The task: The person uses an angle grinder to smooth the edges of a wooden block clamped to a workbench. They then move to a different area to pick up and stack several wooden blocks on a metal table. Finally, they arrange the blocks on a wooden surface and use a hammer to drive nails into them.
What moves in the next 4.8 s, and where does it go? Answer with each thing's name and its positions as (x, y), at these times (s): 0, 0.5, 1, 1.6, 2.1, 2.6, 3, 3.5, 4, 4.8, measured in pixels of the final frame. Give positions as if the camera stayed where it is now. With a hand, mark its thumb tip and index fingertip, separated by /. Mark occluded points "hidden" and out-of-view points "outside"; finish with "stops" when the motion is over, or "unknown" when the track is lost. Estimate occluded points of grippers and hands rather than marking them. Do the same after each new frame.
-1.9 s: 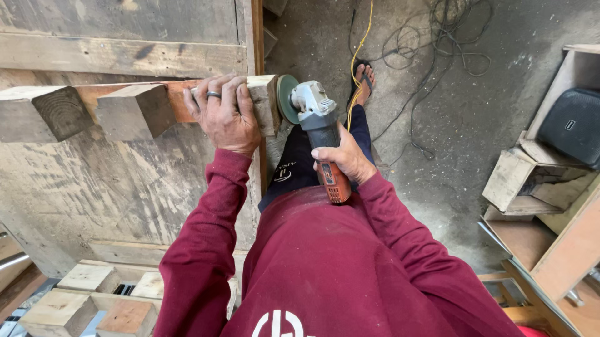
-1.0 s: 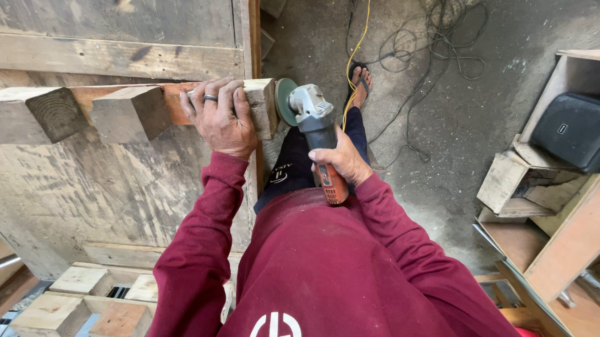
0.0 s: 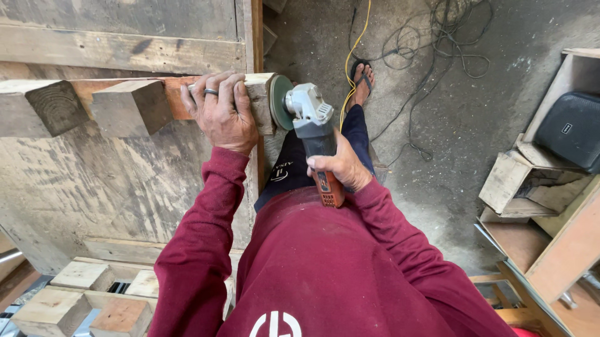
orange and grey angle grinder: (317, 139) (332, 138) (332, 127) (323, 123) (325, 117) (326, 119) (324, 110) (326, 113) (328, 117) (325, 107)
wooden plank with attached blocks: (132, 104) (133, 107) (124, 89) (134, 78) (133, 78) (129, 82) (126, 88) (126, 92) (122, 89) (125, 85)
left hand: (241, 83)/(242, 77) (275, 148)/(232, 70) (238, 107)/(218, 31) (263, 98)/(228, 26) stops
right hand: (312, 161)/(312, 134) (326, 157)/(328, 129) (327, 145)/(325, 116) (317, 141)/(314, 116) (320, 137)/(319, 111) (320, 139)/(315, 111) (320, 132)/(316, 103) (320, 132)/(318, 109) (324, 136)/(322, 109) (322, 130)/(314, 101)

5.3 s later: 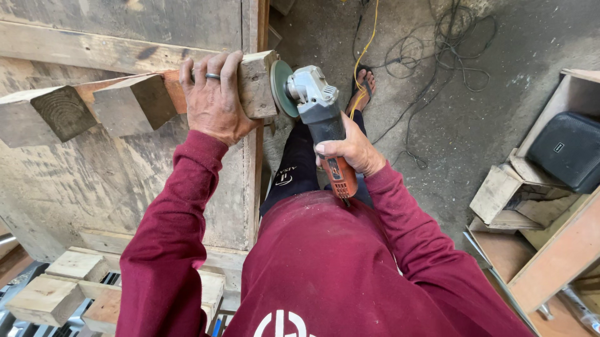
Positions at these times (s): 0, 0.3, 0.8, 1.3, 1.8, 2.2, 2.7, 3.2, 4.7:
orange and grey angle grinder: (324, 126) (327, 124) (324, 109) (327, 112) (328, 112) (326, 107) (324, 135) (324, 144) (328, 128)
right hand: (322, 148)/(317, 118) (322, 145)/(316, 109) (321, 130)/(317, 106) (325, 129)/(321, 113) (326, 128)/(321, 109) (323, 123)/(319, 105) (322, 156)/(318, 127) (320, 164)/(317, 134) (320, 144)/(323, 113)

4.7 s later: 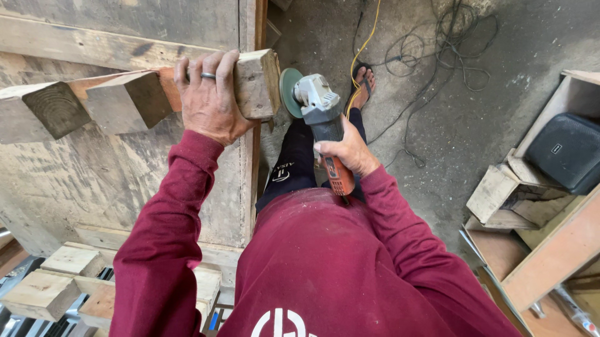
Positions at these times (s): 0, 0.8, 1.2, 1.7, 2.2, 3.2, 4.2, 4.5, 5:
orange and grey angle grinder: (325, 128) (320, 102) (321, 111) (319, 105) (323, 113) (323, 131) (319, 116) (319, 119) (335, 140)
wooden plank with attached blocks: (130, 97) (127, 95) (127, 95) (130, 96) (127, 97) (130, 100) (119, 99) (121, 102) (125, 112)
right hand: (317, 145)/(320, 113) (312, 121)/(317, 93) (313, 130)/(315, 103) (316, 129)/(316, 105) (316, 133)/(318, 102) (319, 149)/(318, 128) (314, 139)/(311, 110) (316, 140)/(309, 113) (330, 157)/(329, 135)

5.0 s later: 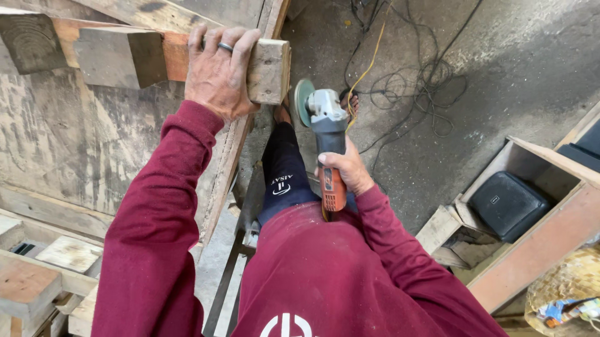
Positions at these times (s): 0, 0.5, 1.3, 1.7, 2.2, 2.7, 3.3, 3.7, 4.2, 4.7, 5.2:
orange and grey angle grinder: (329, 140) (317, 135) (339, 125) (283, 120) (235, 118) (277, 104) (319, 121) (320, 142) (307, 143) (306, 136) (310, 131)
wooden plank with attached blocks: (122, 55) (118, 51) (113, 55) (93, 50) (35, 53) (32, 107) (76, 102) (110, 97) (113, 93) stops
left hand: (260, 100)/(254, 28) (260, 98)/(255, 25) (256, 103)/(253, 23) (126, 88)/(140, 25) (51, 65)/outside (86, 88)/(42, 68) (226, 134)/(196, 73) (231, 73)/(229, 61) (233, 64)/(230, 66) stops
right hand: (322, 156)/(322, 136) (311, 151)/(313, 131) (327, 146)/(328, 132) (268, 151)/(271, 132) (226, 153)/(233, 127) (270, 140)/(274, 117) (306, 149)/(308, 128) (312, 163)/(316, 131) (302, 162)/(302, 140) (301, 155)/(301, 134) (303, 148)/(303, 125)

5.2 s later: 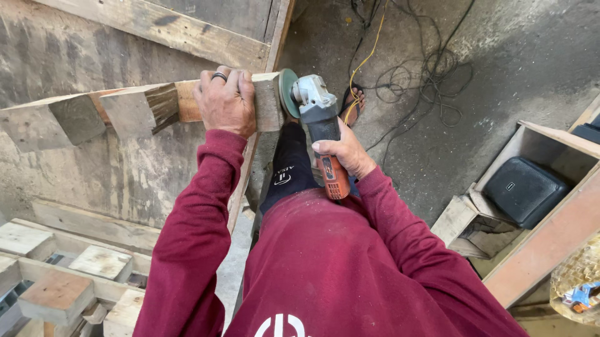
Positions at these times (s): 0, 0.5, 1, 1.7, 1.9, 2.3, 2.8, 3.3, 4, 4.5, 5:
orange and grey angle grinder: (322, 129) (324, 128) (322, 121) (324, 121) (325, 126) (323, 135) (320, 151) (321, 156) (326, 156) (327, 140) (329, 143)
right hand: (317, 147)/(316, 125) (319, 141)/(316, 121) (322, 141)/(320, 127) (322, 142)/(318, 126) (321, 141)/(319, 123) (318, 154)/(318, 132) (316, 172)/(314, 144) (316, 177)/(316, 152) (322, 169)/(317, 149) (328, 159)/(323, 141) (327, 154)/(321, 135)

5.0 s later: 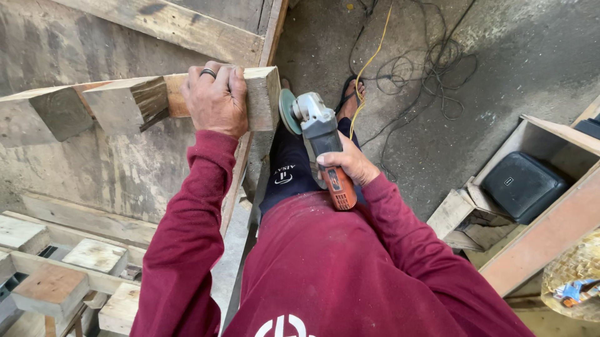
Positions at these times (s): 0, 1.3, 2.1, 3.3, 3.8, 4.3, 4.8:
orange and grey angle grinder: (324, 142) (321, 120) (317, 149) (320, 151) (319, 139) (320, 120) (323, 124)
right hand: (322, 155)/(316, 134) (318, 137)/(315, 117) (313, 171)/(311, 141) (317, 163)/(312, 141) (315, 161)/(311, 133) (315, 144)/(313, 113) (319, 141)/(317, 120)

